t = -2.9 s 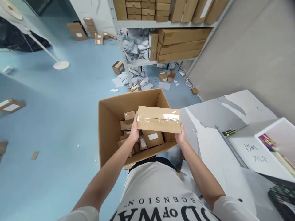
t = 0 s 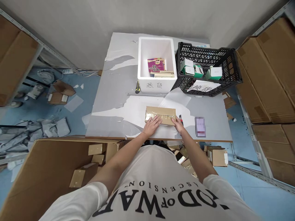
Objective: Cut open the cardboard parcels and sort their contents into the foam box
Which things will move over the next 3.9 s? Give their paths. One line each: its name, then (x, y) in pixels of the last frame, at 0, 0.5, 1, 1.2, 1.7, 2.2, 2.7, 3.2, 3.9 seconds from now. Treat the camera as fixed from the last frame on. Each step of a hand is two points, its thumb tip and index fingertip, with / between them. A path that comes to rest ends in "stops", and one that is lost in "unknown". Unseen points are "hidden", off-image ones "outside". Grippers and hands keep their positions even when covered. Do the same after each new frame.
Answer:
red and black utility knife: (181, 121) (181, 123) (191, 114) (178, 113) (158, 116) (158, 115) (159, 114) (164, 116) (187, 120)
left hand: (159, 127)/(164, 121) (156, 129)/(163, 122) stops
right hand: (174, 119)/(173, 114) (179, 130)/(182, 126) (189, 119)/(192, 114) (179, 116)/(179, 109) (163, 118)/(157, 113) (161, 118)/(154, 114) (162, 117)/(155, 113) (169, 118)/(161, 116) (196, 122)/(185, 117)

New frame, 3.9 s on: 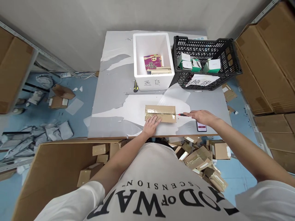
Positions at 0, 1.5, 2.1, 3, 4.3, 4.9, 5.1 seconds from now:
small taped cardboard parcel: (160, 114) (164, 114) (163, 115) (161, 113) (155, 112) stops
red and black utility knife: (186, 115) (183, 124) (184, 133) (179, 121) (173, 111) (168, 129) (169, 128)
left hand: (155, 128)/(161, 119) (160, 124)/(157, 107) (160, 124)/(157, 106) (148, 107)/(148, 104) (149, 126)/(144, 116) (147, 96)/(151, 97) (147, 98)/(150, 98)
right hand: (195, 117)/(184, 112) (184, 125)/(183, 118) (187, 137)/(186, 129) (180, 122)/(179, 121) (173, 113)/(173, 112) (170, 131)/(168, 128) (170, 129)/(168, 127)

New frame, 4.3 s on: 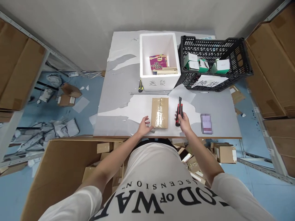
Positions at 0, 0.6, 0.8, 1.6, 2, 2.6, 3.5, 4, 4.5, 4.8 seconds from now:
red and black utility knife: (179, 112) (173, 130) (174, 130) (179, 105) (186, 112) (182, 123) (182, 120) (184, 124) (185, 127) (185, 129)
left hand: (153, 127)/(148, 117) (152, 97)/(156, 98) (152, 98)/(155, 99) (145, 117)/(146, 118) (150, 118)/(147, 108) (159, 125)/(154, 107) stops
right hand: (178, 114)/(178, 113) (175, 132)/(173, 129) (175, 131)/(173, 128) (180, 106)/(179, 104) (185, 114)/(186, 112) (183, 125)/(183, 118) (182, 123)/(184, 117) (183, 126)/(183, 119) (186, 131)/(184, 123) (186, 132)/(183, 125)

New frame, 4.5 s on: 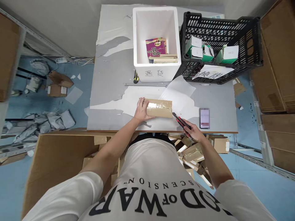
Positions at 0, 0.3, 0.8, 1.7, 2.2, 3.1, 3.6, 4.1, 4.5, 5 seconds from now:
red and black utility knife: (182, 123) (182, 126) (190, 120) (182, 111) (180, 115) stops
left hand: (155, 118)/(149, 101) (155, 119)/(149, 101) (154, 114)/(149, 101) (155, 123)/(154, 113) (155, 125)/(154, 112) (153, 126)/(154, 113) (146, 119)/(145, 103) (144, 116)/(145, 102) (139, 115)/(145, 102) (151, 115)/(153, 112)
right hand: (183, 127)/(181, 119) (183, 129)/(180, 121) (192, 125)/(192, 117) (179, 117)/(183, 110) (160, 109)/(158, 100) (163, 93)/(166, 90) (155, 117)/(154, 107) (158, 117)/(157, 117) (159, 127)/(154, 118) (159, 117)/(157, 115)

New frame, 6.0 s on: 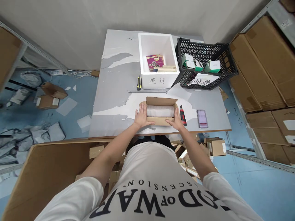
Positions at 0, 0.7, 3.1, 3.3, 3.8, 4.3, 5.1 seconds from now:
small taped cardboard parcel: (160, 112) (161, 111) (161, 112) (162, 111) (165, 112) (182, 115) (182, 115)
pink book: hidden hidden (160, 116) (159, 113) (164, 109) (171, 111) (166, 109)
white foam wrapping sheet: (160, 111) (156, 111) (156, 111) (156, 107) (160, 99) (171, 86) (161, 122)
left hand: (155, 123)/(146, 105) (155, 123)/(146, 105) (156, 123)/(151, 116) (157, 123)/(152, 116) (161, 120)/(153, 107) (159, 100)/(161, 97) (166, 113)/(162, 109)
right hand: (167, 120)/(177, 108) (163, 115)/(162, 108) (160, 119)/(160, 119) (161, 113)/(161, 113) (168, 110)/(164, 105) (183, 102)/(173, 94) (169, 98)/(165, 98)

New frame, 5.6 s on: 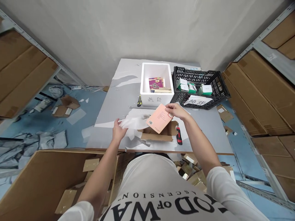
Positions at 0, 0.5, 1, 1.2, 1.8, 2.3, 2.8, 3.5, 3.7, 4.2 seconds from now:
pink book: (160, 118) (163, 113) (160, 117) (159, 118) (161, 119) (161, 121) (162, 121) (163, 121) (162, 123) (161, 119)
white foam wrapping sheet: (134, 125) (125, 136) stops
left hand: (129, 127)/(120, 119) (150, 127)/(148, 120) (156, 131)/(161, 129) (157, 133)/(162, 131) (156, 129)/(155, 128) (156, 131)/(156, 130) (155, 131)/(157, 132) (154, 131)/(160, 134) (160, 136)/(164, 137) (157, 130)/(156, 133)
right hand: (164, 110)/(164, 111) (168, 105)/(167, 105) (164, 107)/(161, 106) (164, 106)/(161, 105) (166, 106)/(164, 105) (170, 109)/(169, 107) (169, 109)/(168, 107) (162, 110)/(163, 112) (161, 112)/(161, 113) (169, 108)/(164, 108)

